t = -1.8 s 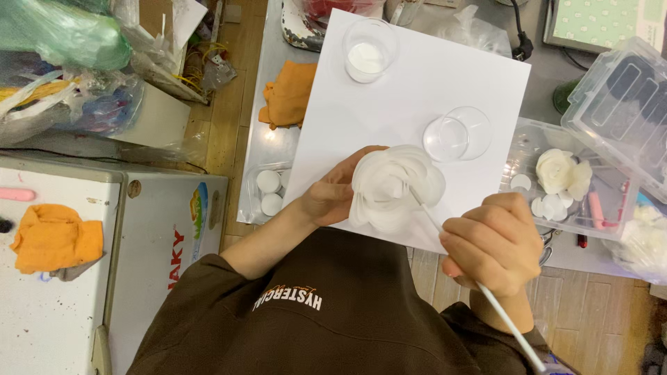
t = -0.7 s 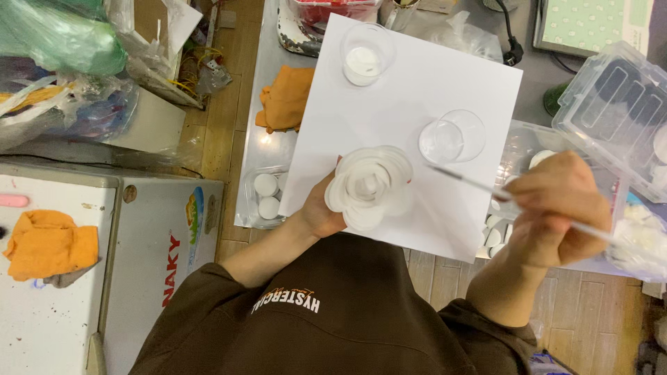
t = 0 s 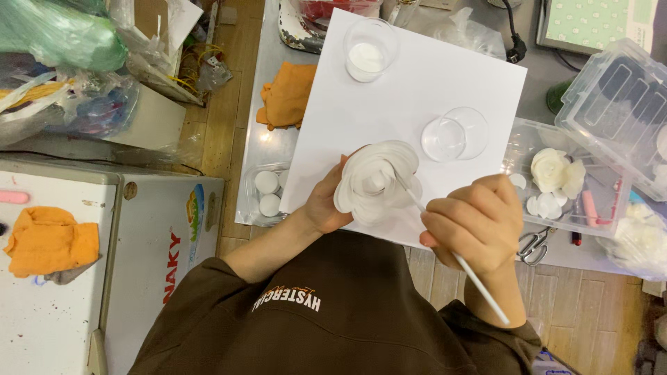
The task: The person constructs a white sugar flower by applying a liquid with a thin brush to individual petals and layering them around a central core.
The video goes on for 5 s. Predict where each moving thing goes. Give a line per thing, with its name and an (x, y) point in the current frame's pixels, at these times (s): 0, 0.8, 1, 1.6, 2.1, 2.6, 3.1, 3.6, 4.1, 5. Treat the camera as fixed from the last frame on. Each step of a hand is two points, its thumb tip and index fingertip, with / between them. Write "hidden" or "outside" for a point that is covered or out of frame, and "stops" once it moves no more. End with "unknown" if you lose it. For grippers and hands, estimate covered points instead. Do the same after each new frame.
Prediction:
white layered sugar flower: (377, 182) (390, 185) (391, 189) (373, 178) (322, 151) (294, 142) (310, 173) (325, 171) (338, 163) (355, 169)
thin white brush: (450, 248) (409, 274) (434, 249) (401, 281) (512, 198) (465, 197) (453, 211) stops
clear plastic cup of white petals: (369, 51) (369, 51) (369, 51) (369, 51) (369, 51) (369, 51) (369, 60) (364, 80) (356, 85) (356, 85)
left hand: (340, 155)/(384, 150) (352, 165)/(396, 155) (356, 169)/(398, 158) (333, 160)/(382, 142) (281, 140)/(326, 115) (263, 145)/(298, 111) (290, 180)/(313, 150) (294, 171)/(324, 151) (304, 165)/(335, 146) (324, 167)/(347, 142)
right hand: (407, 228)/(426, 213) (359, 252)/(387, 230) (378, 222)/(408, 211) (356, 251)/(392, 245) (513, 204)/(520, 197) (480, 204)/(474, 188) (394, 58)/(385, 56) (376, 93)/(375, 77) (395, 87)/(380, 63) (432, 134)/(446, 116)

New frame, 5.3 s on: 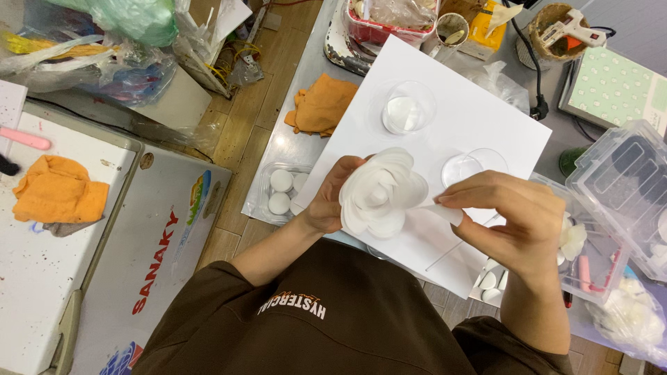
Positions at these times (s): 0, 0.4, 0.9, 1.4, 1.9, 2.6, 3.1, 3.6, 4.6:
white layered sugar flower: (380, 194) (382, 203) (381, 215) (380, 212) (378, 201) (360, 190) (364, 191) (375, 196) (375, 198)
thin white petal: (442, 213) (412, 196) (399, 198) hidden hidden hidden hidden hidden hidden
thin white petal: hidden hidden hidden hidden hidden hidden (443, 107) (432, 176) (386, 178)
left hand: (351, 184)/(370, 164) (353, 205)/(369, 179) (360, 215)/(371, 192) (354, 212)/(368, 170) (343, 167)/(389, 161) (321, 169)/(364, 161) (332, 171)/(373, 160) (348, 175)/(385, 161) (352, 181)/(387, 162)
right hand: (454, 209)/(451, 197) (428, 203)/(435, 197) (409, 207)/(408, 194) (423, 214)/(432, 189) (414, 178)/(398, 159) (417, 102)/(411, 103) (428, 110)/(435, 104) (433, 177)/(444, 165) (402, 196)/(393, 180)

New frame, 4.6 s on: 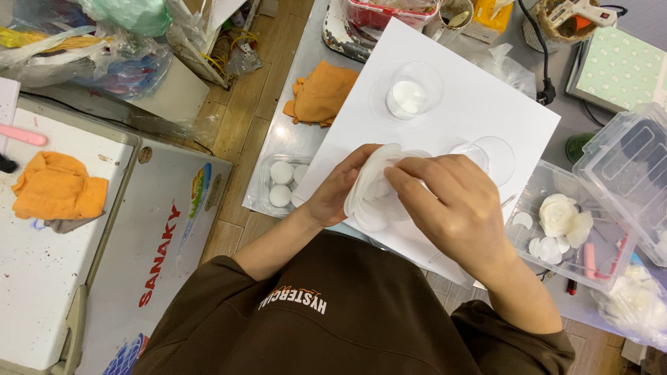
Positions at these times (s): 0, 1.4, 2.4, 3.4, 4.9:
white layered sugar flower: (377, 187) (365, 176) (363, 173) (389, 187) (374, 180)
thin white petal: hidden hidden (449, 84) (401, 164) hidden
left hand: (353, 170)/(389, 150) (332, 161)/(368, 153) (331, 164)/(362, 161) (359, 181)/(389, 149) (343, 168)/(374, 148)
right hand: (405, 186)/(395, 169) (421, 105)/(417, 86) (441, 92)/(438, 81) (418, 171)/(415, 165) (421, 140)/(414, 117)

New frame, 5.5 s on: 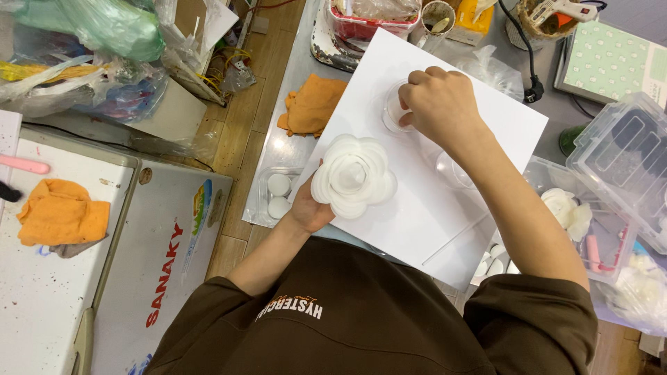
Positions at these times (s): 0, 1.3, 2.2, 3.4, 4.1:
thin white petal: hidden hidden (420, 133) (371, 169) hidden
right hand: (405, 122)/(415, 105) (419, 108)/(416, 100) (419, 141)/(413, 127) (390, 173)/(382, 166) (379, 185)/(374, 165)

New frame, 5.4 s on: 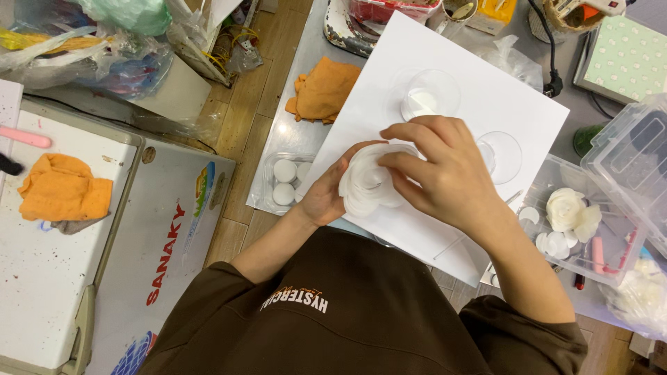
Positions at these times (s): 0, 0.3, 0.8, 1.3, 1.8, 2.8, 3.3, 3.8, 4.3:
white layered sugar flower: hidden hidden (376, 181) (376, 181) (363, 176) (362, 173) (362, 173) (377, 173) (379, 175)
thin white petal: hidden hidden hidden hidden hidden (496, 129) (433, 150) (399, 154) (391, 158)
right hand: (396, 171)/(389, 161) (397, 172)/(386, 158) (389, 169)/(392, 165) (385, 179)/(387, 162) (441, 129)/(440, 115) (468, 137)/(494, 133) (442, 156)/(446, 145) (417, 160)/(420, 154) (405, 161)/(409, 158)

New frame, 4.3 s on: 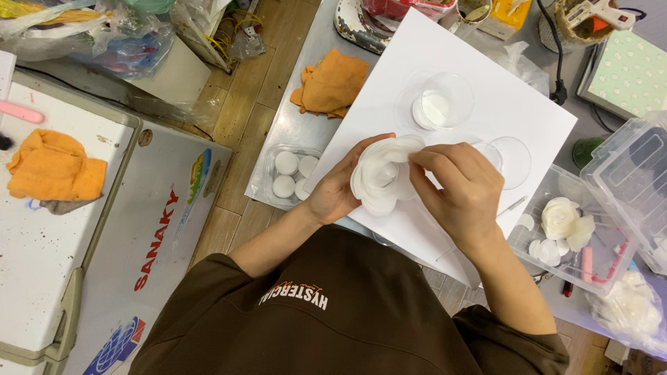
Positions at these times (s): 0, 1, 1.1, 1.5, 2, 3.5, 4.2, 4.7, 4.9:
white layered sugar flower: (386, 173) (378, 177) (377, 174) (388, 183) (370, 156) (366, 161) (374, 166) stops
thin white petal: hidden hidden hidden hidden hidden (449, 118) (386, 147) (367, 157) hidden
left hand: (349, 154)/(391, 141) (345, 160)/(379, 130) (339, 161)/(373, 120) (337, 163)/(390, 134) (334, 152)/(368, 142) (331, 154)/(365, 146) (336, 160)/(368, 145) stops
right hand: (415, 160)/(420, 158) (424, 168)/(434, 150) (415, 177)/(426, 157) (422, 161)/(420, 147) (447, 103)/(447, 99) (450, 117)/(466, 120) (402, 157)/(397, 145) (389, 173)/(369, 154) (393, 175)/(377, 160)

